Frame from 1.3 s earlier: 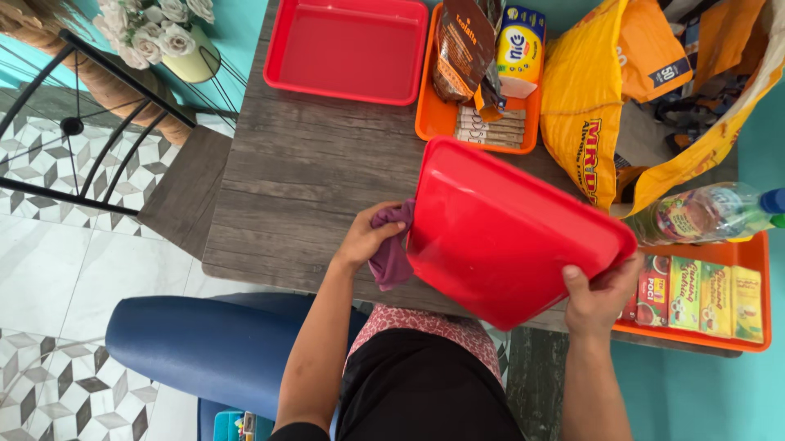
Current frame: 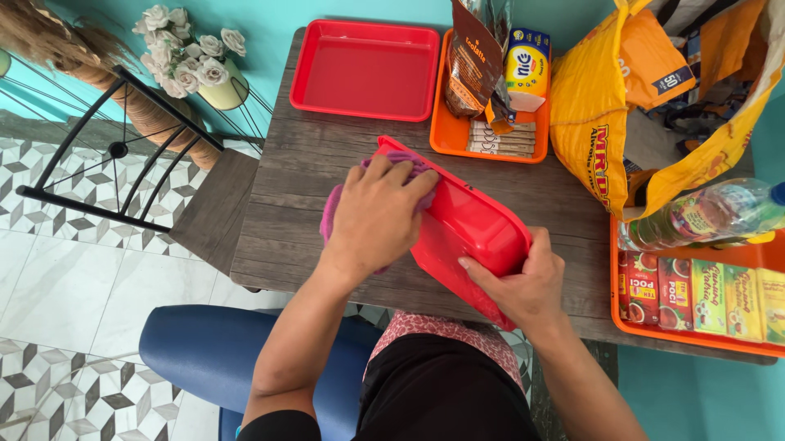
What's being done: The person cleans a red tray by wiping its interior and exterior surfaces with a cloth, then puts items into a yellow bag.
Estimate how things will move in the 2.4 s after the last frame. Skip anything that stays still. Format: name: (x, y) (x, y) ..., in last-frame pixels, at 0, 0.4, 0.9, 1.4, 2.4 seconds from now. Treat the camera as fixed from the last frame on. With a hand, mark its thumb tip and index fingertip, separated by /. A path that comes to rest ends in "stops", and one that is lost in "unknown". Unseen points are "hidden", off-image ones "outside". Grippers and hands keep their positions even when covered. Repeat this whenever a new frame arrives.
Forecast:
red plastic tray: (460, 233) (431, 217) (458, 233) (440, 231) (441, 249)
purple cloth: (368, 202) (450, 225) (397, 186) (403, 190) (354, 236)
left hand: (414, 211)/(433, 175) (482, 269)/(508, 222) (399, 203)/(411, 159) (410, 230)/(426, 178) (356, 234)/(367, 203)
right hand: (462, 260)/(511, 232) (466, 249)/(505, 222) (466, 256)/(514, 234) (443, 286)/(481, 220) (472, 322)/(492, 315)

